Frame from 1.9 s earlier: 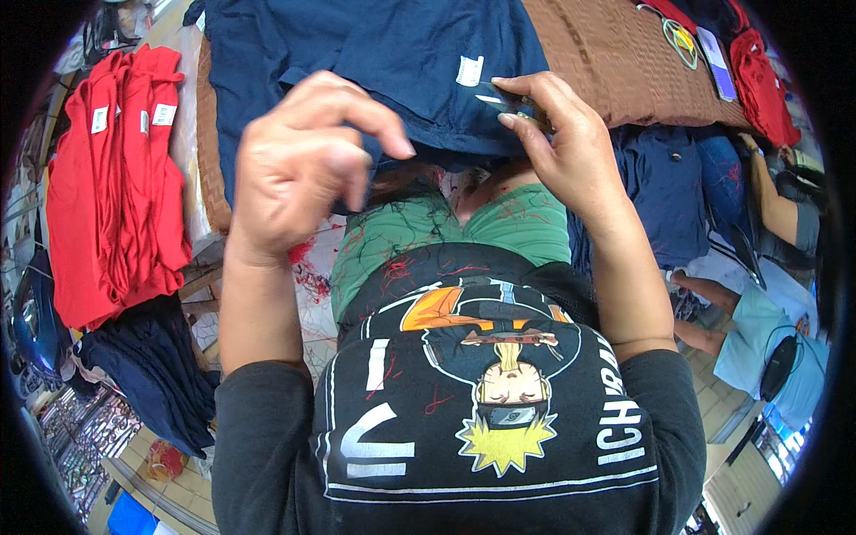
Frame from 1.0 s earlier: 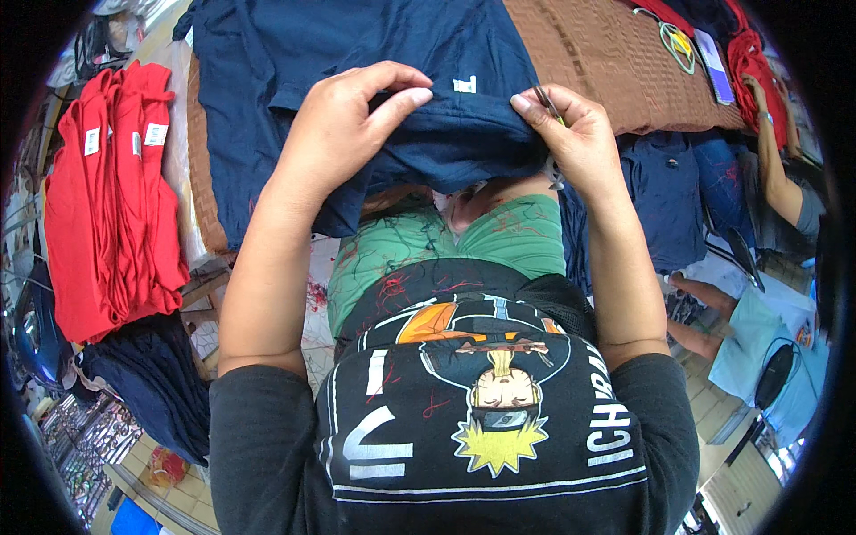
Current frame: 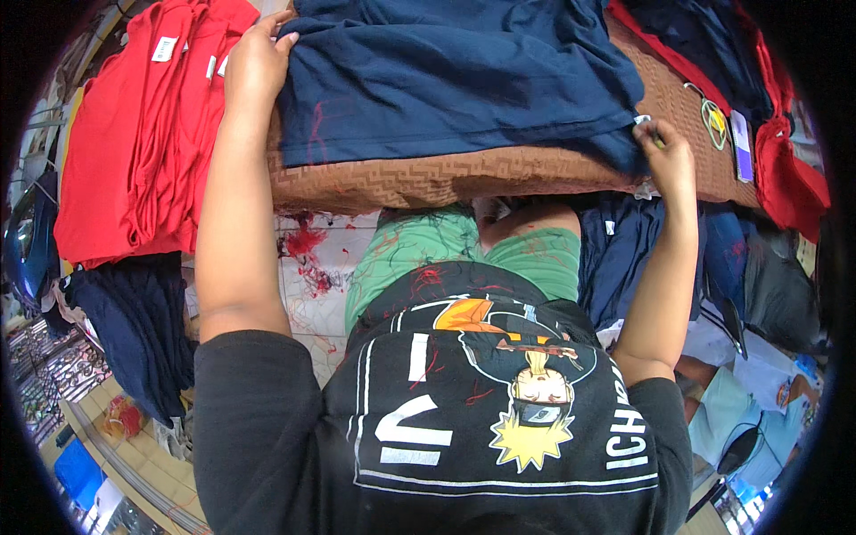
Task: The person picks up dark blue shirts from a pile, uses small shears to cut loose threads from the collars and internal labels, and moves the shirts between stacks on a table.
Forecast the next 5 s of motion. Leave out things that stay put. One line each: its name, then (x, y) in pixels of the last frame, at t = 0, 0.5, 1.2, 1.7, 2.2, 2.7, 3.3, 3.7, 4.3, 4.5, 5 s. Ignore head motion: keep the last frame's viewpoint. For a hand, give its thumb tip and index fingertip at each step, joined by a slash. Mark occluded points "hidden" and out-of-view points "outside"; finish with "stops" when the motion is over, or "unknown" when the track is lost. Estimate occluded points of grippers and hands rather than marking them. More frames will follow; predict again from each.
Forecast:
navy blue T-shirt: (455, 74) (447, 72) (464, 71) (452, 93) (452, 93) (452, 93) (452, 93) (445, 98) (440, 103) stops
small yellow-green thread snips: (658, 138) (609, 145) (744, 125) (514, 112) (441, 141) (438, 140) (432, 119) (407, 154) (395, 167) (383, 167) (424, 138)
left hand: (298, 32)/(286, 10) (428, 169)/(427, 139) (255, 130)/(255, 111) (390, 164)/(381, 144) (397, 143)/(390, 141) (385, 133)/(388, 133) (299, 213)/(305, 184) (374, 172)/(370, 156) (349, 136)/(352, 136) (349, 139)/(353, 142) (322, 199)/(322, 161)
right hand: (643, 127)/(650, 118) (586, 139)/(581, 115) (720, 114)/(717, 88) (502, 113)/(507, 86) (438, 147)/(438, 132) (436, 147)/(432, 129) (421, 132)/(420, 109) (400, 163)/(397, 147) (390, 177)/(389, 156) (380, 178)/(379, 160) (414, 160)/(417, 125)

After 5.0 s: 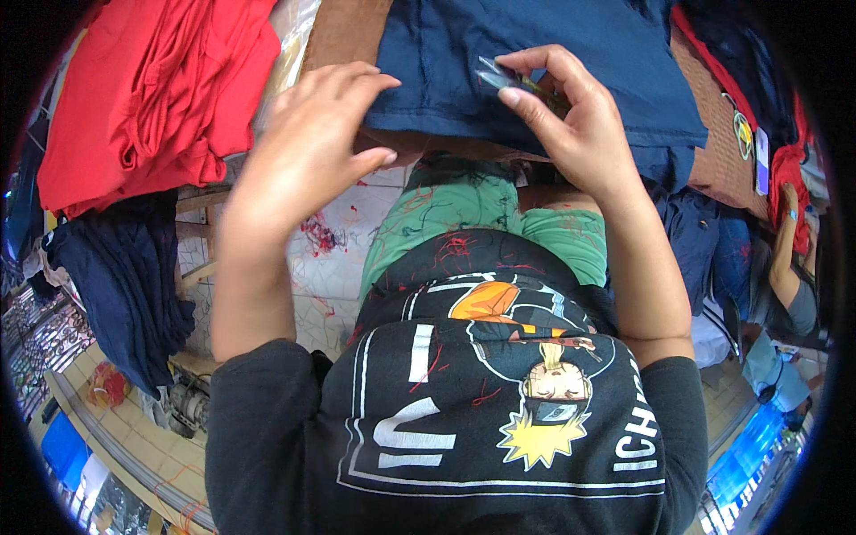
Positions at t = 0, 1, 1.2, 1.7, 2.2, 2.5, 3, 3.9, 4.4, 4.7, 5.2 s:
navy blue T-shirt: (528, 33) (544, 30) (564, 23) (574, 39) (574, 39) (574, 39) (574, 39) (574, 39) (574, 39) (574, 39) (555, 5)
small yellow-green thread snips: (515, 82) (727, 130) (741, 109) (607, 67) (540, 90) (559, 84) (547, 102) (547, 101) (538, 102) (579, 80) (649, 89)
left hand: (378, 131)/(386, 87) (298, 19)/(325, 6) (383, 26)/(390, 41) (492, 80)/(499, 62) (504, 98)/(497, 94) (513, 129)/(496, 98) (490, 86)/(483, 84) (491, 84)/(483, 79) (502, 79)/(496, 87) outside/(422, 43) (459, 38)/(452, 18)
right hand: (501, 102)/(508, 67) (709, 109)/(699, 96) (716, 93)/(708, 87) (598, 75)/(604, 52) (536, 94)/(539, 80) (547, 90)/(553, 72) (538, 110)/(543, 91) (539, 111)/(542, 92) (532, 109)/(534, 92) (569, 87)/(575, 70) (637, 88)/(643, 69)

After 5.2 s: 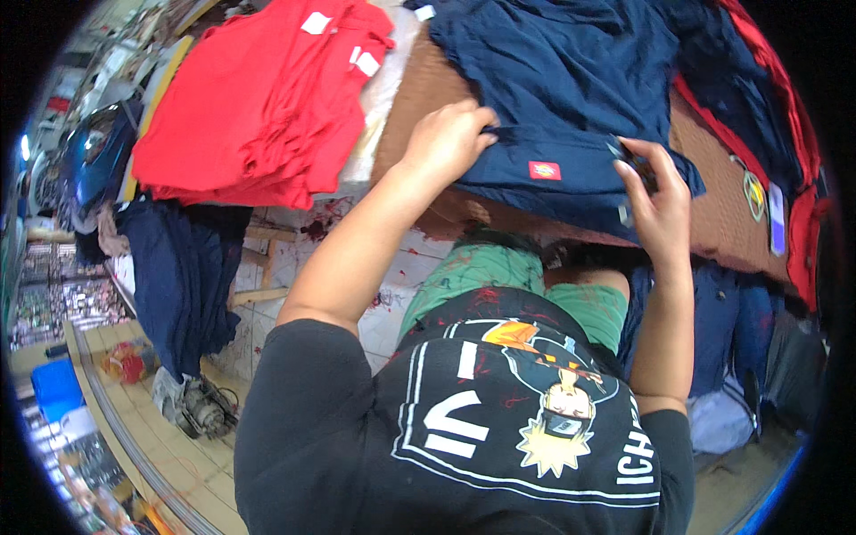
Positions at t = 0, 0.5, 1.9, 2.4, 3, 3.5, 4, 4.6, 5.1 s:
navy blue T-shirt: (562, 100) (471, 16) (490, 100) (476, 117) (484, 116) (477, 116) (473, 115) (475, 114) (480, 108)
small yellow-green thread snips: (631, 160) (736, 151) (670, 176) (622, 200) (612, 206) (606, 197) (619, 180) (598, 187) (613, 180)
left hand: (491, 131)/(487, 114) (213, 7)/(191, 12) (442, 141)/(449, 133) (550, 190)/(550, 182) (560, 208)/(562, 200) (578, 178)/(579, 170) (578, 176)/(573, 173) (579, 173)/(575, 171) (582, 157)/(574, 156)
right hand: (621, 162)/(626, 144) (731, 150)/(736, 132) (648, 169)/(641, 164) (610, 196)/(606, 183) (598, 210)/(608, 183) (592, 193)/(591, 181) (605, 181)/(613, 168) (597, 192)/(600, 181) (607, 185)/(613, 175)

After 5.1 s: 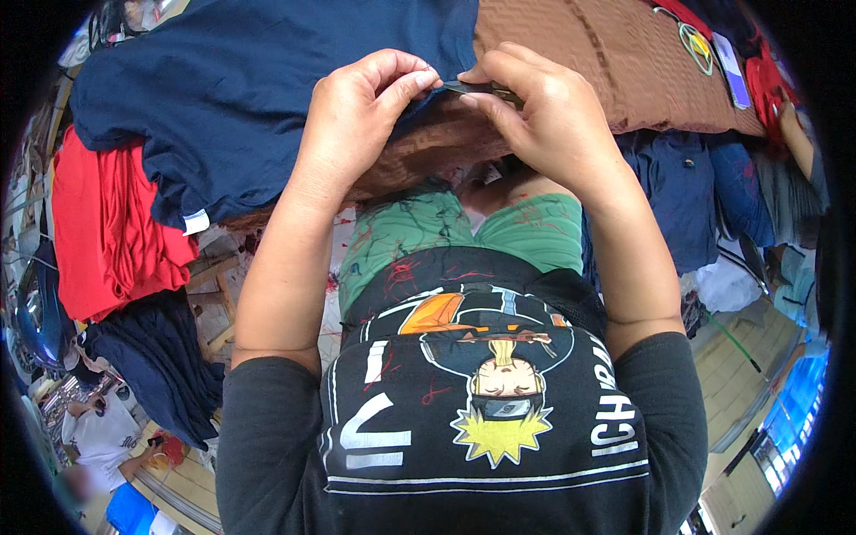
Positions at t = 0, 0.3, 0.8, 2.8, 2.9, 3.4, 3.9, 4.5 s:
navy blue T-shirt: (274, 91) (275, 91) (266, 65) (312, 34) (316, 32) (285, 70) (277, 80) (279, 80)
small yellow-green thread snips: (481, 88) (473, 92) (576, 74) (485, 80) (489, 79) (519, 76) (545, 96) (525, 92)
left hand: (429, 76)/(424, 77) (432, 80)/(425, 82) (390, 120)/(409, 66) (467, 59)/(459, 63) (469, 62)/(466, 62) (491, 86)/(487, 75) (488, 67)/(485, 75) (500, 74)/(489, 74)
right hand: (475, 99)/(480, 81) (464, 99)/(468, 83) (540, 63)/(538, 48) (473, 86)/(482, 76) (481, 82)/(488, 75) (496, 75)/(505, 62) (528, 100)/(535, 82) (525, 100)/(530, 86)

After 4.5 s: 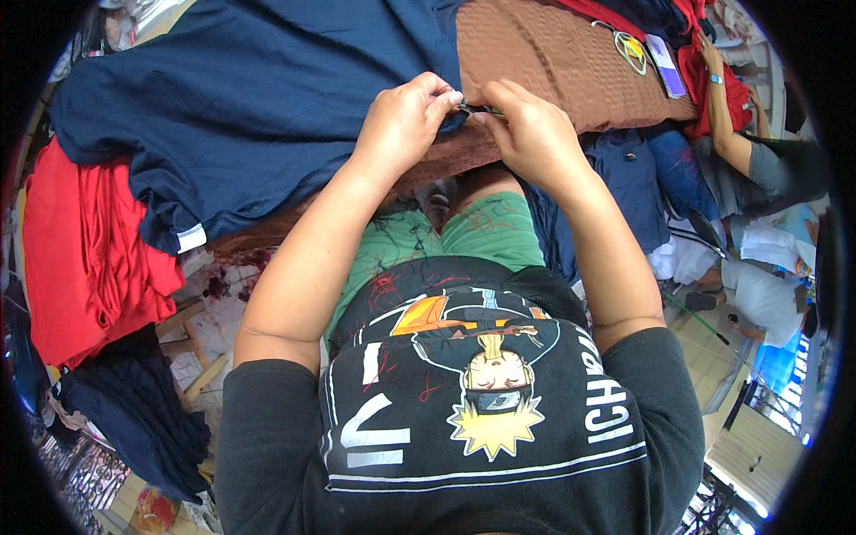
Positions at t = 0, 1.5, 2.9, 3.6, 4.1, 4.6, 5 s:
navy blue T-shirt: (261, 107) (273, 96) (269, 108) (265, 103) (260, 81) (268, 58) (270, 60)
small yellow-green thread snips: (481, 110) (481, 108) (522, 83) (469, 97) (470, 84) (481, 84) (481, 70)
left hand: (458, 96)/(447, 97) (418, 107)/(408, 109) (379, 174)/(369, 163) (395, 128)/(397, 90) (393, 96)/(411, 66) (401, 79)/(404, 71) (429, 92)/(416, 61)
right hand: (482, 116)/(485, 104) (472, 116)/(471, 97) (504, 89)/(505, 68) (446, 104)/(442, 86) (432, 88)/(439, 79) (444, 72)/(447, 70) (443, 68)/(439, 65)

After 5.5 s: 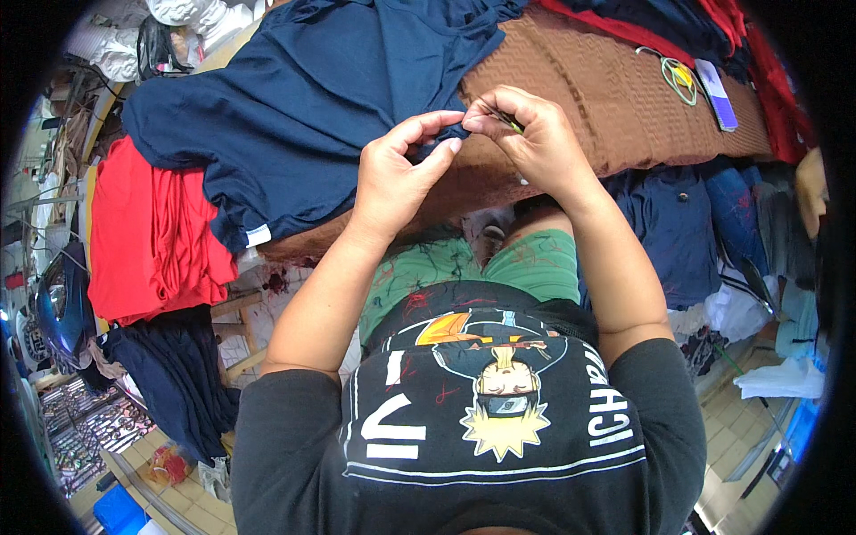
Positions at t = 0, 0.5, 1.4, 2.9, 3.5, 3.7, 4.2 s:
navy blue T-shirt: (314, 107) (312, 111) (315, 92) (246, 2) (454, 109) (440, 110) (427, 118)
small yellow-green thread snips: (506, 119) (498, 141) (572, 122) hidden (616, 113) (547, 142) (536, 150)
left hand: (457, 143)/(455, 114) (452, 141)/(446, 111) (492, 58)/(482, 38) unknown
right hand: (470, 123)/(474, 112) (487, 150)/(494, 123) (527, 112)/(538, 103) unknown

